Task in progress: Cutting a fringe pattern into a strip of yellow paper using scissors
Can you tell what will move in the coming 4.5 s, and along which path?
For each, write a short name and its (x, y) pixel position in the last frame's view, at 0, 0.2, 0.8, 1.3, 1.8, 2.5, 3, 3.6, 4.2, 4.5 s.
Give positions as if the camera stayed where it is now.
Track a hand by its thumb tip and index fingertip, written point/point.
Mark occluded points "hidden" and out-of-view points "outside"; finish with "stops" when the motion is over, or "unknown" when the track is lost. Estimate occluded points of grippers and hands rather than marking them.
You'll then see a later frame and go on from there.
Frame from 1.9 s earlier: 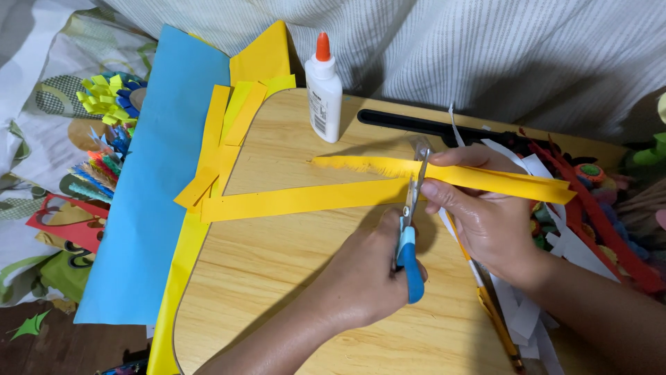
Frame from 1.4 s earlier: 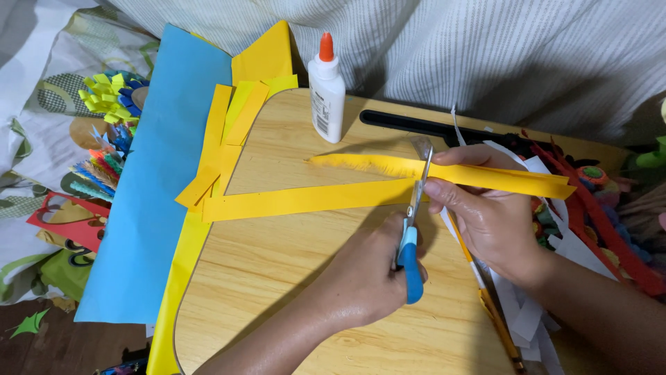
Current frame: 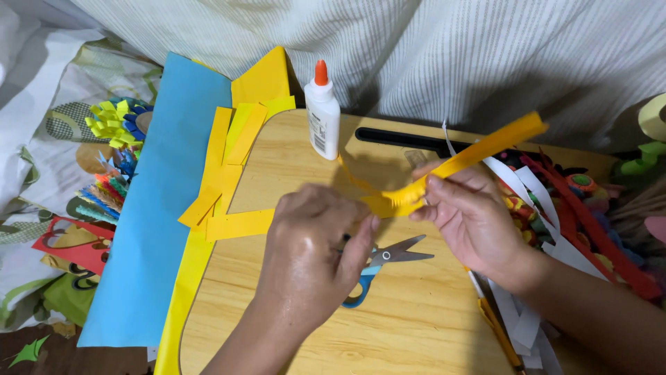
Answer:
fringed yellow paper strip: (416, 192) (406, 210) (395, 236) (391, 230) (389, 233) (390, 232) (390, 230) (391, 230) (394, 227) (395, 224)
left hand: (374, 222)/(371, 224) (395, 227)/(391, 235) (392, 230)/(391, 231) (383, 221)/(385, 223) (381, 219)/(384, 223) (379, 221)/(383, 224) (380, 221)/(384, 226) stops
right hand: (433, 184)/(424, 179) (418, 203)/(402, 188) (407, 198)/(403, 198) (397, 218)/(393, 217) (392, 225)/(390, 224) (409, 205)/(399, 222) (396, 219)/(395, 225) (400, 218)/(398, 229) (406, 210)/(399, 224) (409, 215)/(402, 226)

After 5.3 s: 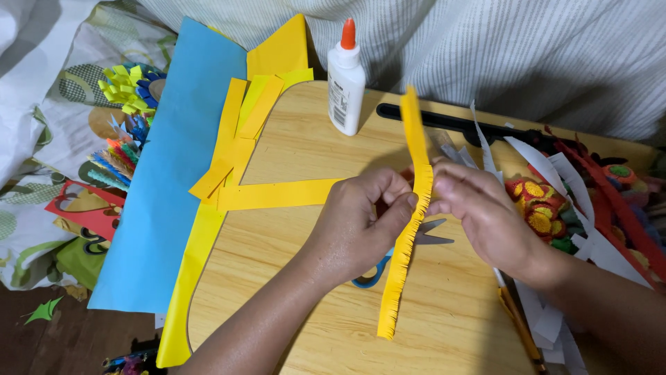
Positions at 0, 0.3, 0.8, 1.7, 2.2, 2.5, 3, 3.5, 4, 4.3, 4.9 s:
fringed yellow paper strip: (423, 200) (422, 199) (421, 198) (420, 195) (421, 194) (421, 194) (420, 193) (423, 184) stops
right hand: (432, 184)/(431, 206) (434, 192)/(437, 206) (423, 196)/(427, 215) (428, 201)/(418, 211) (431, 192)/(427, 207) (431, 197)/(431, 204) (422, 203)/(430, 211) (430, 192)/(440, 206) (424, 202)/(427, 211) (420, 209)/(426, 213) (423, 200)/(423, 212)

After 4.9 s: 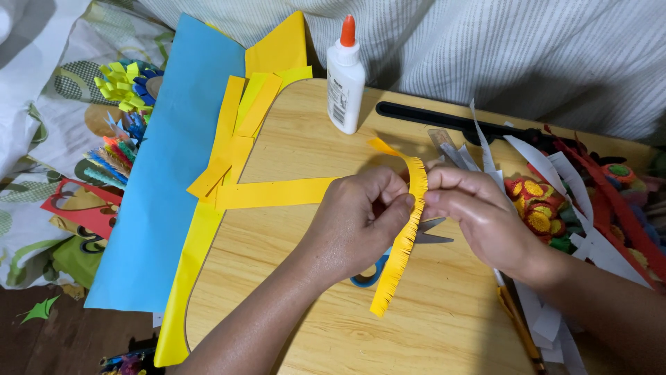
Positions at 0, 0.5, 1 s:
fringed yellow paper strip: (418, 184) (429, 174) (426, 176)
right hand: (423, 198)/(422, 211) (431, 187)/(414, 185) (429, 191)/(412, 188)

